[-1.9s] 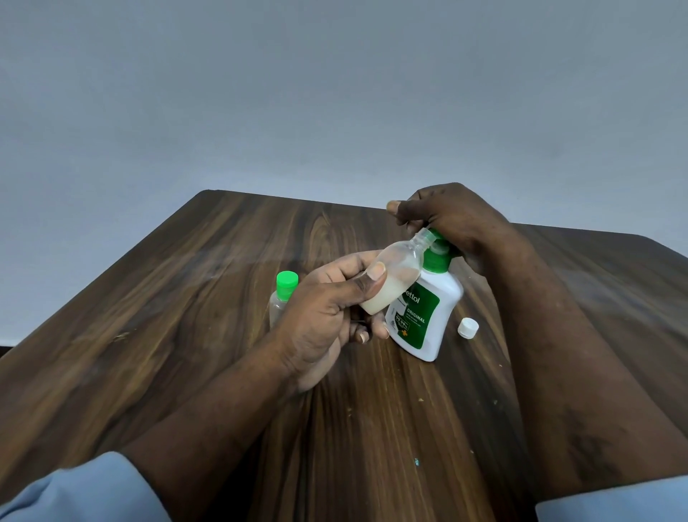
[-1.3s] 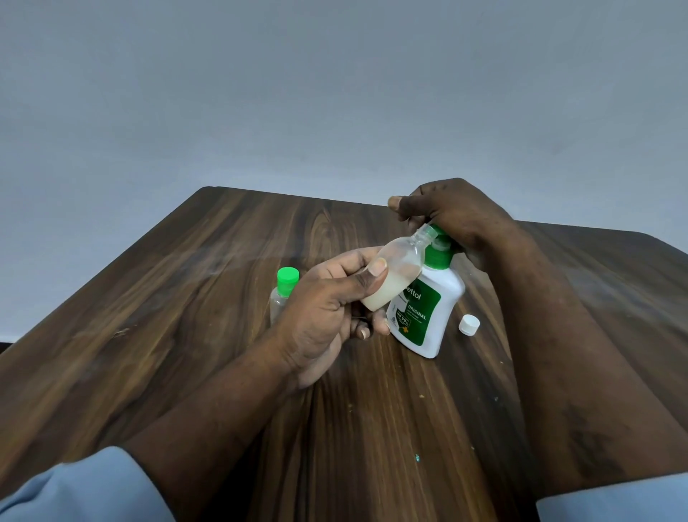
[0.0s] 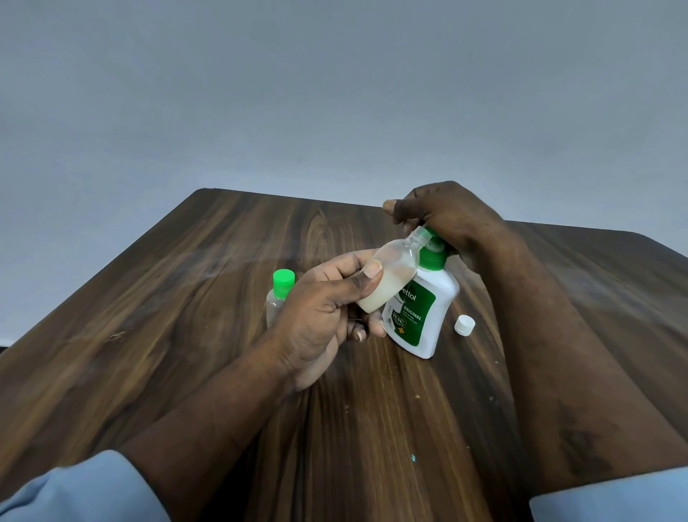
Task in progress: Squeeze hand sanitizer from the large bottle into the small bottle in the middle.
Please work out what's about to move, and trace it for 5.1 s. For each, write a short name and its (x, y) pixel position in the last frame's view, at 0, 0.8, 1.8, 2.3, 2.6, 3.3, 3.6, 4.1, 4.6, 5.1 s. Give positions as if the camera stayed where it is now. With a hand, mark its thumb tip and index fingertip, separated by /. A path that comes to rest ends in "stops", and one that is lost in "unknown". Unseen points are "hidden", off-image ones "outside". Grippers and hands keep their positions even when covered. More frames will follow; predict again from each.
left hand: (373, 267)/(393, 261) (375, 269)/(392, 263) (378, 267)/(395, 260) (375, 267)/(394, 260) (373, 267)/(392, 262) (377, 267)/(392, 261) (377, 271)/(383, 245) (363, 257)/(387, 245) (386, 286)/(391, 256) (400, 297)/(391, 252)

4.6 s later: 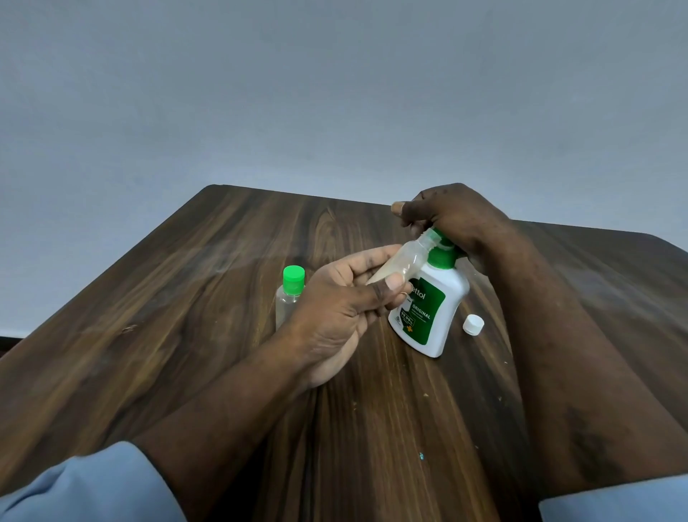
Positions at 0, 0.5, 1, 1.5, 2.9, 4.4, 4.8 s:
left hand: (396, 284)/(401, 254) (409, 295)/(401, 250) (409, 294)/(399, 245) (405, 291)/(395, 243) stops

